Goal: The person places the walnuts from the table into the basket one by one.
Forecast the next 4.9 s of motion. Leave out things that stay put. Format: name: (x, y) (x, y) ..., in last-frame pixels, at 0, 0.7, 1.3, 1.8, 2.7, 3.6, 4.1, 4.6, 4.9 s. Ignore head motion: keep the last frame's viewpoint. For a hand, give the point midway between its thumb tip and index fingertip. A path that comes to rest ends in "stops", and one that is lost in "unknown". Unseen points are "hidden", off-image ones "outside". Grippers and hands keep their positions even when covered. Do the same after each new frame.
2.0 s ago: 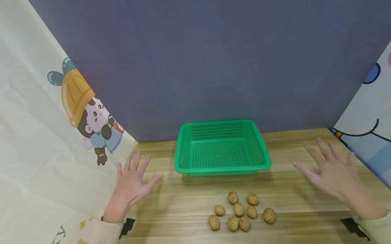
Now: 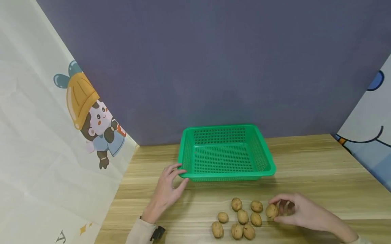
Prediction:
brown walnut: (272, 211) (263, 180) (250, 147) (237, 133) (231, 132) (230, 150) (230, 152) stops
right hand: (275, 214) (266, 182) (254, 147) (240, 132) (233, 132) (231, 150) (232, 152) (231, 145) (233, 141)

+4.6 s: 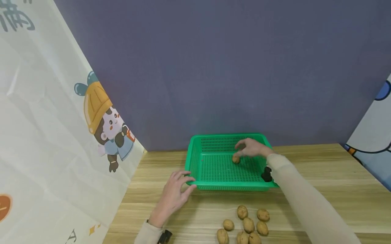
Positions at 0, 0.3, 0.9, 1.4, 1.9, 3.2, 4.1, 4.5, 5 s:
brown walnut: (263, 215) (263, 215) (263, 215) (263, 215) (263, 215) (263, 214) (261, 195) (252, 173) (233, 149)
right hand: (237, 152) (238, 147) (241, 168) (257, 207) (263, 214) (267, 215) (266, 196) (256, 175) (236, 150)

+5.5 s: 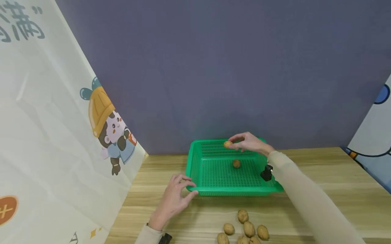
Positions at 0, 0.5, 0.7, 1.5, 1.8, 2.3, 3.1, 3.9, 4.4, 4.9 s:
brown walnut: (228, 144) (231, 152) (231, 154) (230, 163) stops
right hand: (231, 145) (234, 152) (233, 155) (233, 163) (232, 160) (237, 146) (240, 172) (244, 219) (253, 220) (259, 226)

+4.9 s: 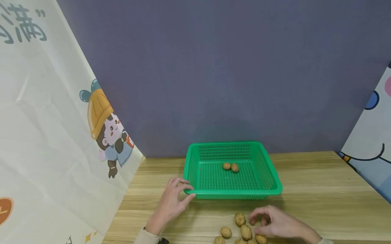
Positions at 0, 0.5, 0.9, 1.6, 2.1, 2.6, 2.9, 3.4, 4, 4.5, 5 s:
brown walnut: (261, 239) (260, 236) (259, 236) (259, 222) (254, 204) (241, 172) (236, 159) (230, 148) (230, 152) (232, 158) (231, 160)
right hand: (255, 228) (262, 236) (263, 238) (263, 223) (259, 206) (246, 174) (239, 159) (233, 148) (233, 152) (235, 159) (235, 160)

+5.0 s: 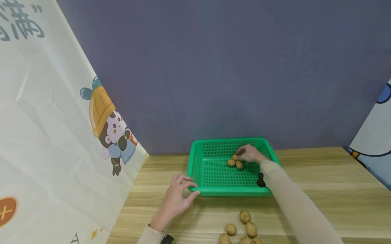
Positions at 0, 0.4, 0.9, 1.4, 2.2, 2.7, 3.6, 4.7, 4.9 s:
brown walnut: (225, 240) (225, 240) (225, 240) (225, 240) (225, 240) (225, 240) (224, 240) (223, 222) (223, 214)
right hand: (239, 157) (237, 153) (230, 150) (229, 181) (223, 234) (224, 243) outside (224, 223) (226, 217)

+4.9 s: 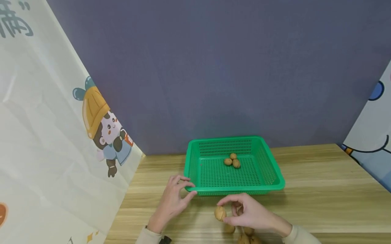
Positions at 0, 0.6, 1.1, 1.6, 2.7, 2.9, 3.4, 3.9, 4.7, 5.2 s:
brown walnut: (220, 213) (223, 180) (219, 155) (220, 144) (224, 154) (224, 156) (222, 158) stops
right hand: (223, 216) (225, 182) (221, 156) (221, 145) (226, 155) (226, 155) (225, 156) (222, 149) (221, 170) (223, 196)

